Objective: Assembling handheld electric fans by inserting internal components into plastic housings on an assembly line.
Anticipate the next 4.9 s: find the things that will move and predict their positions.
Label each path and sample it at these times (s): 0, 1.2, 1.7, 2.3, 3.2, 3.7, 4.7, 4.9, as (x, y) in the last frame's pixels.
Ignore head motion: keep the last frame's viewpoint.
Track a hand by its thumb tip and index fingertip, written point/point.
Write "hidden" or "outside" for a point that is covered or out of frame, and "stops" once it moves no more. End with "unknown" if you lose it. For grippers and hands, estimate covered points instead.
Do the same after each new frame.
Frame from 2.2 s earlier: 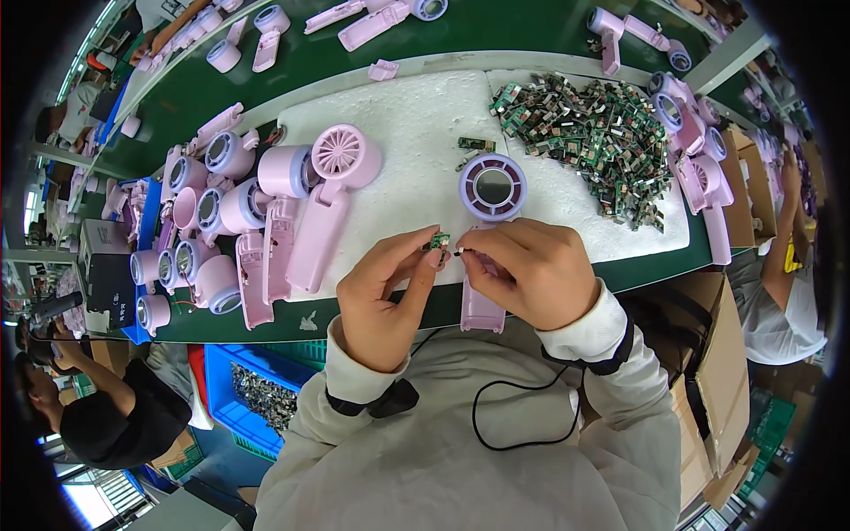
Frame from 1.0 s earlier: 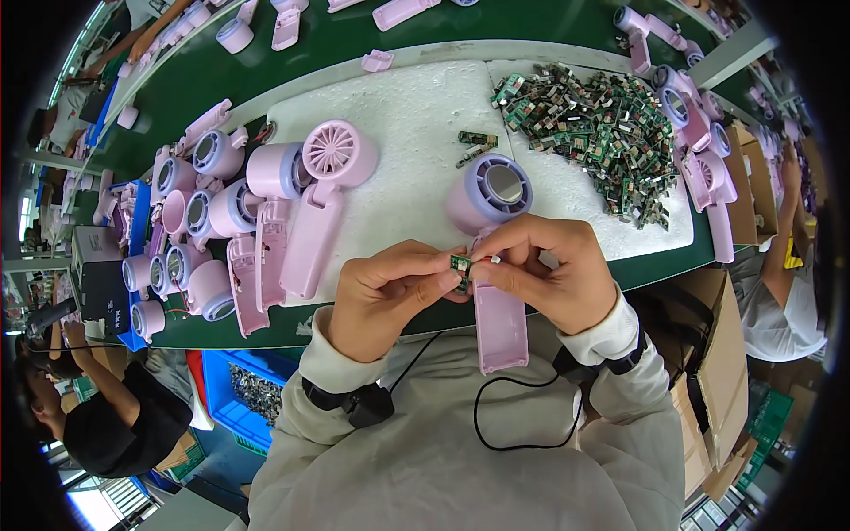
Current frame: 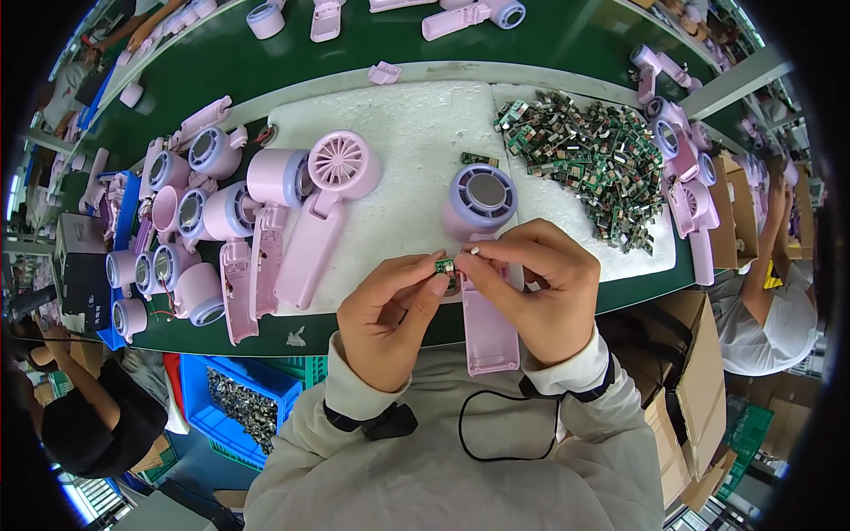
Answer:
pink handheld fan housing: (483, 244) (488, 246) (517, 222) (575, 50) hidden hidden hidden hidden
pink handheld fan housing: (475, 16) (475, 16) (475, 16) (475, 16) (540, 86) (498, 242) (489, 253) (492, 251)
small green circuit board: (445, 268) (460, 273) (488, 192) hidden hidden hidden hidden hidden
small green circuit board: (479, 159) (479, 159) (479, 159) hidden hidden (406, 266) (425, 288) (429, 280)
left hand: (436, 295)/(438, 261) (445, 292)/(454, 263) (448, 247)/(434, 181) (447, 238)/(466, 193) (407, 277)/(405, 245) (389, 291)/(393, 262) (410, 300)/(417, 269) (420, 304)/(426, 270)
right hand: (476, 266)/(474, 248) (491, 283)/(482, 269) (533, 192)/(526, 166) (571, 53)/(564, 34) (588, 88)/(569, 28) (522, 286)/(486, 249) (468, 274)/(467, 258) (473, 272)/(472, 256)

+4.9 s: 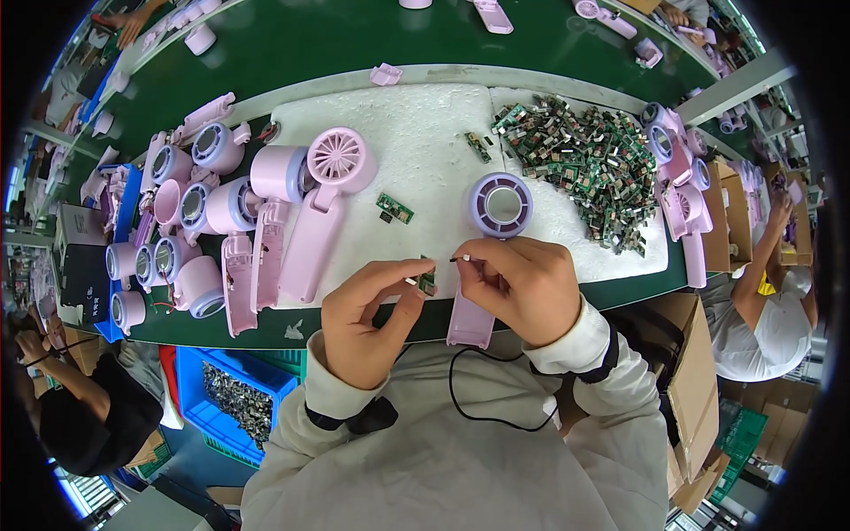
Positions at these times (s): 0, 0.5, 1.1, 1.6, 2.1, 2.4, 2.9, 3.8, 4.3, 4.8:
pink handheld fan housing: (487, 250) (487, 258) (484, 265) (481, 255) (476, 253) (478, 252) (475, 253) (513, 14) (612, 44) (612, 44)
small green circuit board: (426, 276) (442, 273) (448, 288) (441, 271) (436, 262) (442, 267) (448, 276) hidden hidden hidden
small green circuit board: (394, 208) (394, 208) (394, 208) (394, 208) (394, 208) (394, 208) (394, 208) (413, 230) (417, 230) (425, 228)
left hand: (416, 300)/(423, 267) (432, 292)/(439, 258) (430, 305)/(444, 277) (428, 292)/(438, 259) (429, 284)/(432, 253) (429, 286)/(434, 252) (429, 297)/(437, 267) (424, 258)/(434, 225) (434, 256)/(437, 230) (440, 255)/(436, 231)
right hand: (469, 270)/(468, 254) (471, 282)/(471, 269) (469, 293)/(468, 278) (466, 293)/(469, 272) (463, 301)/(463, 283) (471, 273)/(471, 258) (463, 288)/(462, 277) outside (602, 41)/(608, 45) (629, 45)/(635, 59)

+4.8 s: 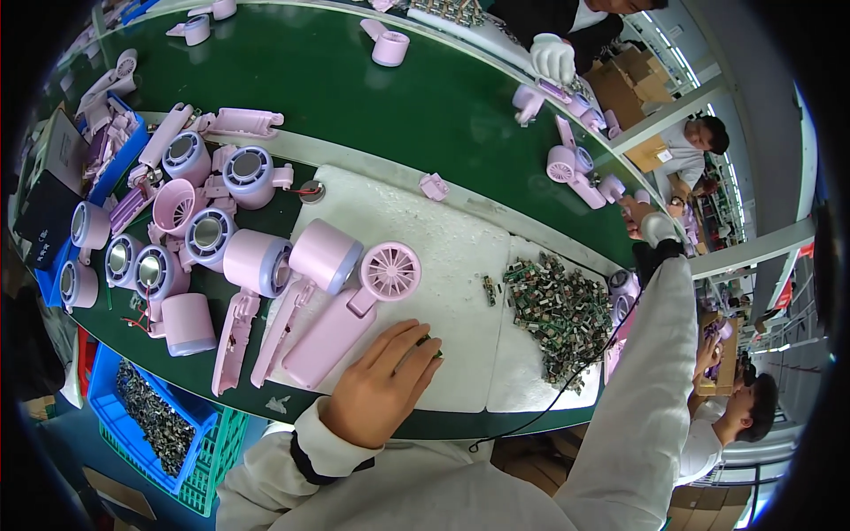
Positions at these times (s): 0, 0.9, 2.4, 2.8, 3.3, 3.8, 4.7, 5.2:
pink handheld fan housing: hidden (442, 356) (442, 353) (472, 351) (478, 368) (498, 376) (486, 365) (481, 360)
small green circuit board: (429, 345) (396, 384) (392, 356) (394, 352) (376, 346) (373, 333) (391, 353) (395, 356)
left hand: (427, 366)/(434, 348) (391, 391)/(393, 365) (382, 374)/(384, 338) (380, 368)/(392, 341) (368, 360)/(379, 337) (372, 354)/(377, 327) (381, 365)/(386, 341) (382, 367)/(392, 345)
right hand: (616, 201)/(615, 214) (436, 409)/(428, 368) (411, 360)/(412, 348) (412, 361)/(413, 346) (404, 358)/(405, 345) (409, 352)/(408, 340) (414, 358)/(420, 348) (419, 366)/(419, 355)

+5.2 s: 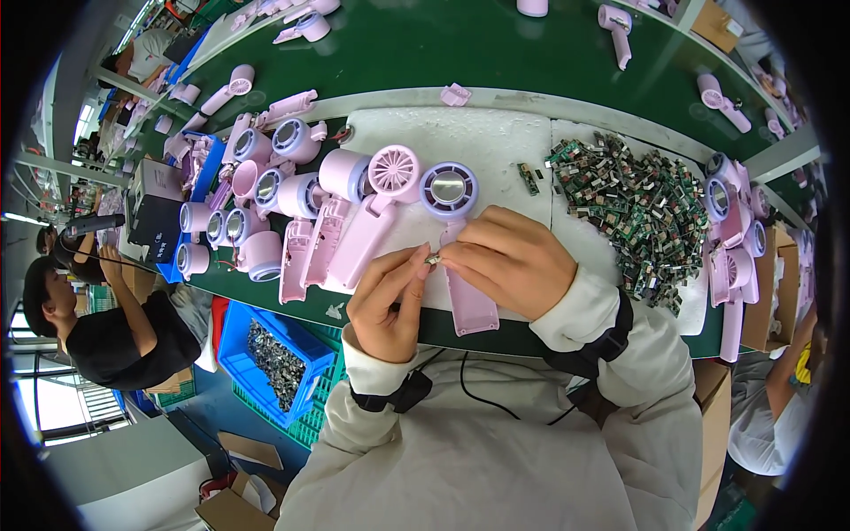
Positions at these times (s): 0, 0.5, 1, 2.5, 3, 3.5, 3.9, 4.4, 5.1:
pink handheld fan housing: (458, 236) (453, 239) (440, 242) (600, 54) stops
pink handheld fan housing: (376, 208) (376, 208) (376, 208) (412, 208) (474, 239) (483, 262) (499, 255) (487, 252) (486, 251)
small green circuit board: (527, 178) (527, 178) (527, 178) hidden hidden (466, 311) (484, 322) (435, 293) (448, 266)
left hand: (425, 272)/(427, 247) (425, 274)/(429, 250) (424, 290)/(420, 257) (454, 308)/(455, 285) (421, 310)/(426, 289) (449, 313)/(461, 298) (465, 325)/(478, 310) (428, 295)/(431, 268) (445, 281)/(441, 248)
right hand: (461, 269)/(453, 255) (460, 271)/(453, 257) (444, 273)/(440, 261) (397, 173)/(398, 126) (484, 229)/(468, 191) (530, 260)/(512, 233) (498, 286)/(479, 269) (468, 276)/(468, 263) (475, 272)/(471, 260)

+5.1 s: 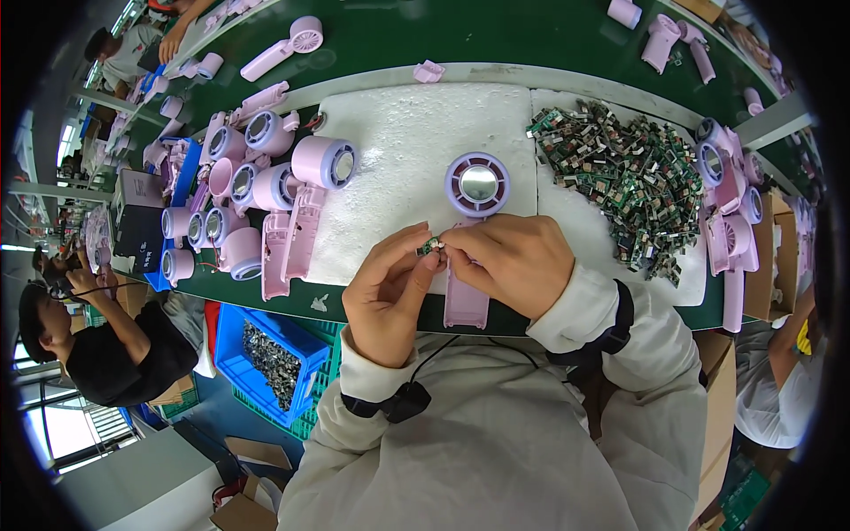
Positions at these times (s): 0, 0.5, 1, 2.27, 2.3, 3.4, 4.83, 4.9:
pink handheld fan housing: (471, 228) (477, 228) (473, 237) (458, 222) (459, 223) (466, 212) hidden hidden
small green circuit board: (432, 247) (431, 247) (437, 259) (437, 246) (437, 247) (431, 228) hidden hidden
left hand: (430, 263)/(423, 229) (429, 265)/(423, 232) (423, 273)/(429, 248) (428, 264)/(428, 234) (429, 264)/(429, 235) (430, 252)/(413, 216) (432, 225)/(431, 198) (431, 221)/(427, 194)
right hand: (462, 252)/(456, 240) (459, 251)/(460, 241) (463, 258)/(461, 244) (466, 252)/(455, 241) (467, 252)/(457, 242) (461, 211)/(462, 200) outside outside

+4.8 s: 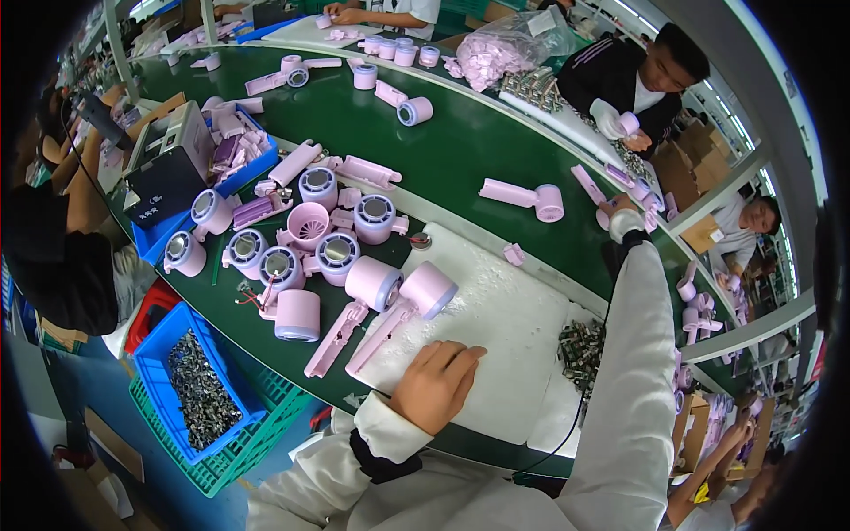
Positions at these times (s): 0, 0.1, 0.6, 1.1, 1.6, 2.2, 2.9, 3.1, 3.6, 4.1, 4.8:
pink handheld fan housing: (598, 199) (605, 185) (515, 405) (513, 402) (519, 399) (527, 393) (527, 392) (527, 392) (524, 397) (526, 398) (522, 389)
small green circuit board: hidden hidden (439, 342) (464, 429) (458, 417) (458, 388) (462, 393) (459, 396) (466, 402) (466, 405) (455, 389)
left hand: (464, 368)/(479, 351) (466, 366)/(479, 347) (447, 352)/(444, 331) (462, 436)/(479, 425) (455, 430)/(470, 416) (449, 398)/(459, 369) (451, 406)/(463, 384) (444, 406)/(458, 386) (452, 413)/(469, 394) (452, 415)/(469, 396) (448, 401)/(457, 379)
right hand: (594, 198)/(610, 190) (600, 193)/(614, 184) (531, 393)/(513, 367) (491, 410)/(477, 393) (476, 398)/(475, 389) (480, 400)/(481, 390) (479, 401)/(482, 391) (480, 401)/(481, 392) (482, 409)/(484, 401) (483, 410)/(486, 404) (479, 407)/(479, 392)

